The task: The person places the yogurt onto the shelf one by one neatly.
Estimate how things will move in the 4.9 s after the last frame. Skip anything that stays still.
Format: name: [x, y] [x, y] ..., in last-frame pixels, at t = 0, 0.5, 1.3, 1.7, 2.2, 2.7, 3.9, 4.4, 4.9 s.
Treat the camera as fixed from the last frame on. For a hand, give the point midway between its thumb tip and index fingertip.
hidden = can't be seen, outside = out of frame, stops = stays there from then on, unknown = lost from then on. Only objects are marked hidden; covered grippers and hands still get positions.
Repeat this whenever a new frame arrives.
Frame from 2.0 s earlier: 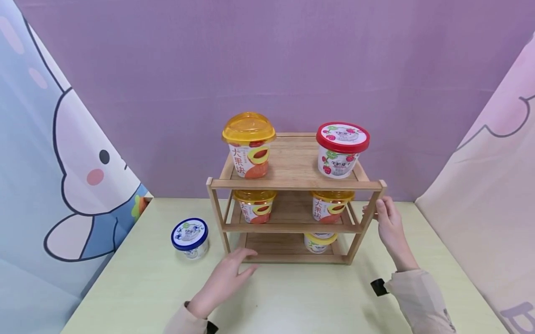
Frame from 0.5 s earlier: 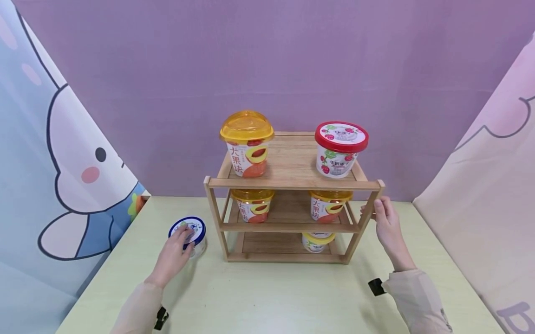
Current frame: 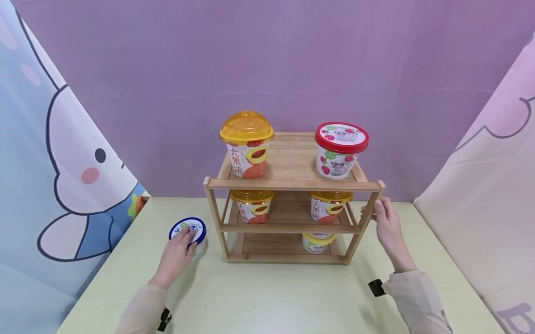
white yogurt cup with blue lid: [189, 237] [191, 236] [192, 235] [195, 236] [194, 236] [195, 236] [192, 239] [193, 242] [199, 247]
left hand: [193, 238] [198, 235] [201, 233] [195, 232] [194, 232] [195, 232] [194, 236] [195, 241] [201, 247]

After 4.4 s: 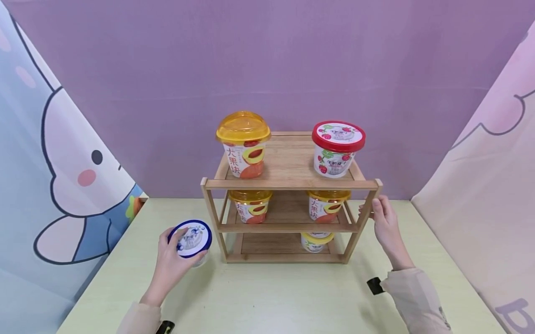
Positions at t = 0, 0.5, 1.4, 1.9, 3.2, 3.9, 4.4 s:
white yogurt cup with blue lid: [191, 243] [197, 248] [227, 256] [240, 256] [255, 245] [255, 242] [255, 241]
left hand: [193, 242] [199, 248] [231, 257] [244, 256] [255, 235] [256, 226] [257, 226]

